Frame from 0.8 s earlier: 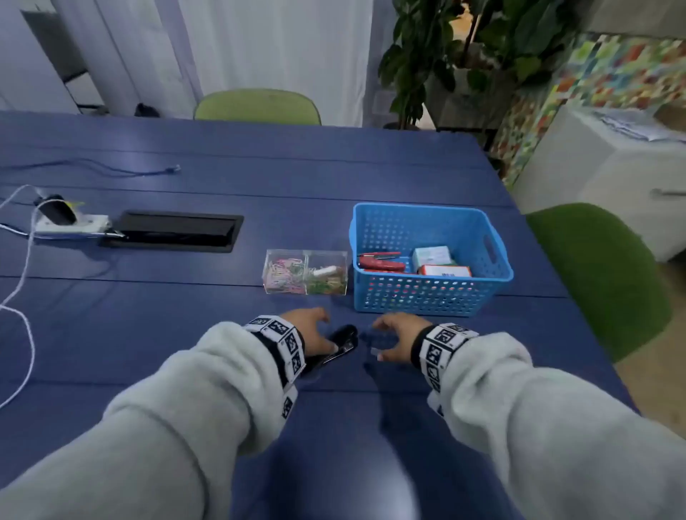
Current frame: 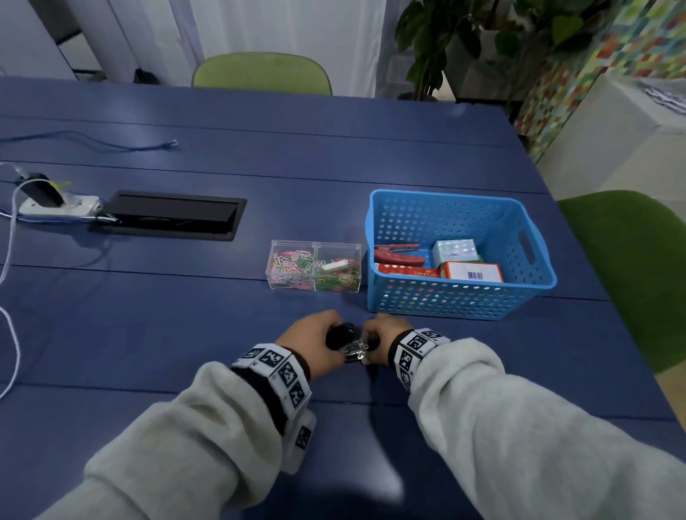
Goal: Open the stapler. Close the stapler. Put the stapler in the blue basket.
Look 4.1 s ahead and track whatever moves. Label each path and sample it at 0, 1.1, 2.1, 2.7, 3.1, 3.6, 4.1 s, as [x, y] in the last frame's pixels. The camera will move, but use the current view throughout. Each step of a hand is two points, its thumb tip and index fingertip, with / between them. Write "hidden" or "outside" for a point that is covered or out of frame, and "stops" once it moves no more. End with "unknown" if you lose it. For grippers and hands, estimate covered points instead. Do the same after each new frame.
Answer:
black stapler: [349, 343] [339, 354] [342, 365] [341, 365] [329, 363] [356, 354] [374, 348]
left hand: [340, 352]/[340, 336] [299, 364]/[334, 340] [308, 369]/[346, 350] [308, 369]/[346, 350] [277, 377]/[280, 354] [330, 353]/[329, 328] [372, 358]/[378, 329]
right hand: [363, 361]/[363, 343] [373, 358]/[373, 335] [369, 361]/[367, 359] [366, 362]/[367, 359] [373, 367]/[375, 358] [382, 358]/[387, 351] [372, 336]/[381, 338]

